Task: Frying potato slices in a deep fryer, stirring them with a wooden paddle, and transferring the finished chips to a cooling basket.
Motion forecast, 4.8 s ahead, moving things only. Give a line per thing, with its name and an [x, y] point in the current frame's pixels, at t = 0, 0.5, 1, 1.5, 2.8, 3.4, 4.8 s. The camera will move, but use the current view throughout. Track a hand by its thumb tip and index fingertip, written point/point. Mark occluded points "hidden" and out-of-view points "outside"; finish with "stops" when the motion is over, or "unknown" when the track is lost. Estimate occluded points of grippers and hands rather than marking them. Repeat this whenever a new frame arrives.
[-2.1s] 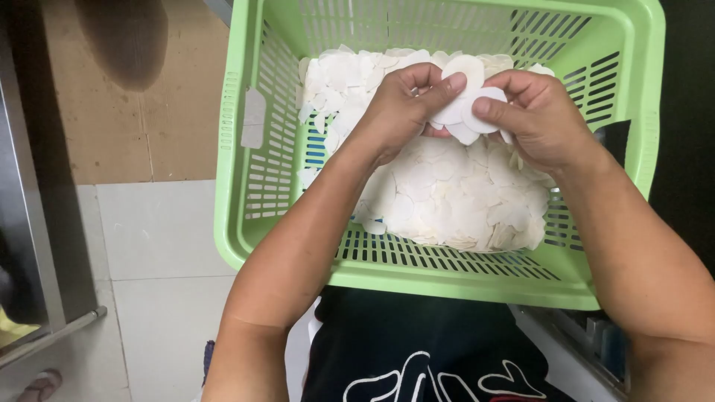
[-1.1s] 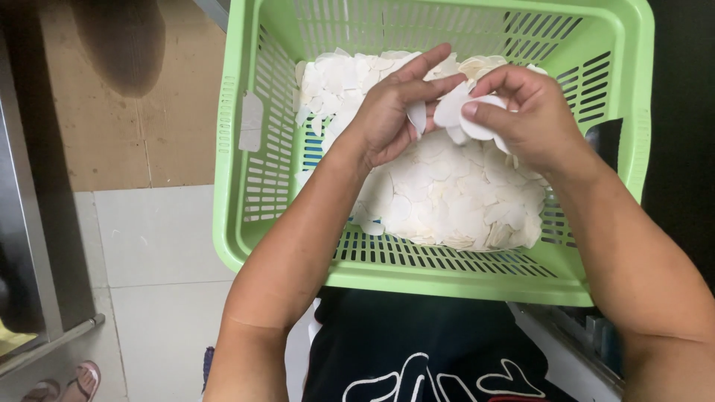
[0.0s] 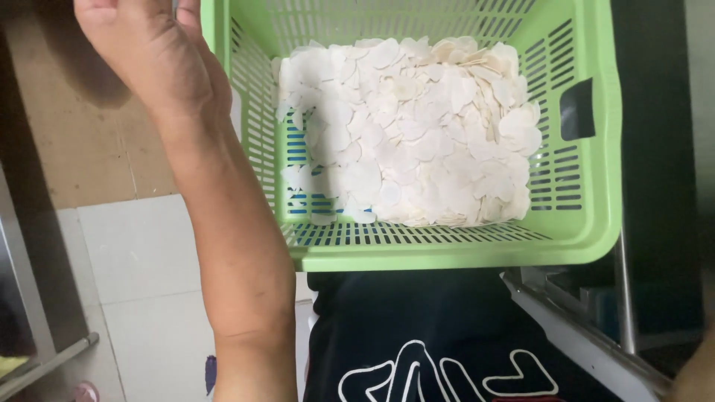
green plastic basket of raw potato slices: [411, 117] [421, 122] [420, 125] [415, 117] [539, 199] [463, 111] [431, 71]

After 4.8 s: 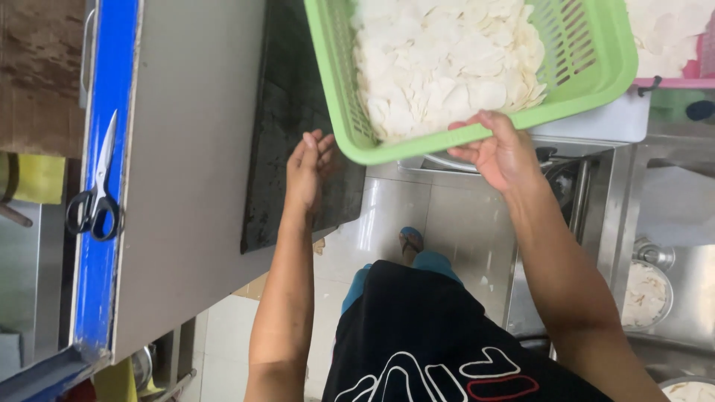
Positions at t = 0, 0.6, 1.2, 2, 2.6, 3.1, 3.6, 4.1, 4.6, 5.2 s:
green plastic basket of raw potato slices: [460, 56] [445, 91] [431, 76] [378, 23] [378, 23] hidden hidden hidden hidden hidden
pink plastic basket of raw potato slices: [673, 39] [673, 39] [692, 54] [637, 100] [573, 89] hidden hidden hidden hidden hidden
left hand: [306, 133]/[319, 131] [387, 180]/[391, 182] [405, 165]/[401, 168] [454, 29]/[454, 39] [306, 350]/[305, 356] [268, 376]/[273, 372] outside outside [90, 333]/[103, 332] [5, 264]/[23, 257]
right hand: [483, 113]/[468, 124] [557, 130]/[548, 155] [643, 80]/[654, 82] [612, 172]/[612, 164] unknown

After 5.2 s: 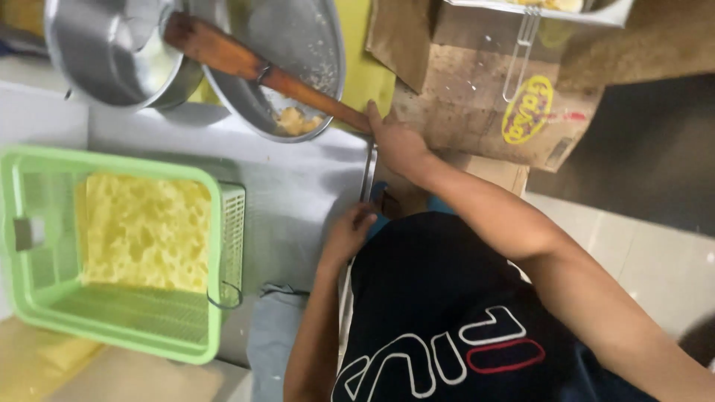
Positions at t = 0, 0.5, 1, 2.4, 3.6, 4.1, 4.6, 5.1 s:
long wooden paddle with metal skimmer: [266, 75] [496, 67] [676, 48] [659, 42] [654, 34] [690, 34] [685, 37] [632, 53]
left hand: [376, 214]/[372, 206] [399, 204]/[394, 195] [462, 179]/[453, 169] [508, 127]/[515, 84] [494, 147]/[510, 91] [494, 143]/[510, 92] stops
right hand: [382, 147]/[374, 104] [520, 179]/[527, 149] [702, 172]/[714, 137] [703, 200]/outside outside outside outside [685, 205]/[695, 169]

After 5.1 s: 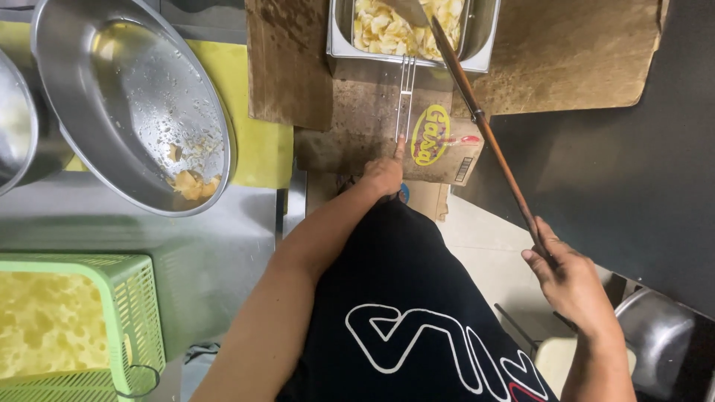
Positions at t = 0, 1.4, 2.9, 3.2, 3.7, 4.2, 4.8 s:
long wooden paddle with metal skimmer: [480, 121] [497, 123] [525, 122] [532, 130] [485, 131] [479, 132] [498, 148]
left hand: [393, 183]/[401, 136] [417, 127]/[413, 125] [414, 96]/[421, 118] [412, 97]/[416, 119] [411, 136]/[395, 131] [357, 180]/[357, 184] [330, 210]/[332, 214]
right hand: [528, 257]/[535, 222] [510, 263]/[525, 231] [526, 275]/[544, 244] [523, 282]/[544, 254] [505, 269]/[517, 236] [504, 277]/[520, 237] [533, 287]/[538, 246]

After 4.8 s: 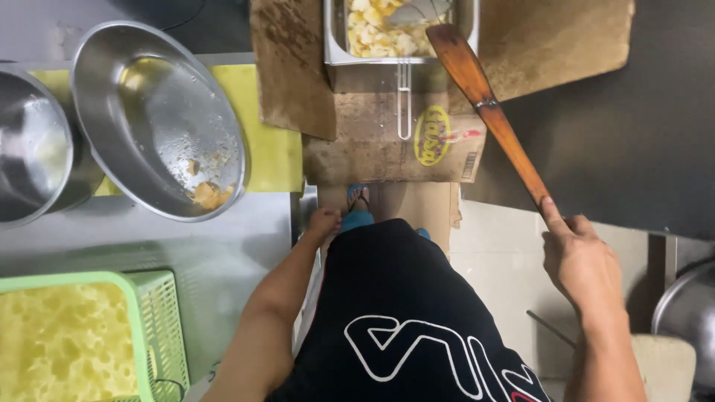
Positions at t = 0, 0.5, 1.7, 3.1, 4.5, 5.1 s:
long wooden paddle with metal skimmer: [489, 109] [511, 139] [524, 160] [518, 94] [497, 81] [493, 83]
wire fryer basket of potato chips: [398, 27] [398, 27] [398, 27] [399, 41] stops
left hand: [339, 211]/[341, 215] [341, 261]/[342, 255] [341, 284]/[339, 280] [412, 111]/[399, 113] [416, 109]/[414, 112] [416, 110]/[413, 111]
right hand: [548, 240]/[546, 199] [526, 257]/[529, 225] [535, 256]/[532, 224] [536, 232]/[549, 201] [542, 206]/[549, 173] [537, 209]/[545, 176]

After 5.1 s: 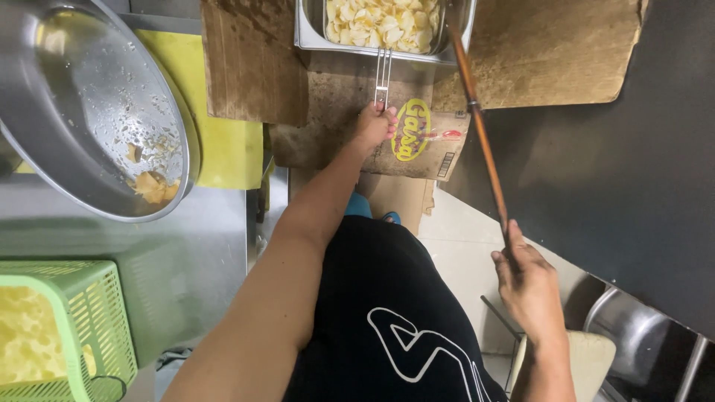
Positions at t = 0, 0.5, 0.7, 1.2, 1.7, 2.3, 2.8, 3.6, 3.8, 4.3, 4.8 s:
long wooden paddle with metal skimmer: [475, 112] [516, 112] [516, 119] [465, 124] [507, 110] [511, 119] [509, 123] [526, 101] [528, 108] [549, 132] [499, 182]
wire fryer basket of potato chips: [381, 23] [382, 26] [381, 26] [377, 28] [377, 29] [381, 29] [385, 28] [390, 17] [396, 22] [389, 56] hidden
left hand: [394, 111]/[391, 111] [395, 109]/[393, 109] [395, 110]/[394, 110] [394, 110]/[392, 109] [395, 110]/[394, 111] [395, 110]/[394, 110] [386, 84]/[395, 102] [412, 8]/[425, 19] [409, 37]/[416, 57] [338, 214]/[325, 215] [287, 275]/[281, 264]
right hand: [496, 257]/[510, 223] [514, 294]/[536, 260] [514, 302]/[537, 268] [485, 268]/[498, 236] [500, 277]/[522, 246] [495, 292]/[521, 262] [489, 293]/[514, 263] [497, 296]/[524, 261] [495, 295]/[521, 262] [503, 312]/[533, 278] [482, 289]/[490, 266]

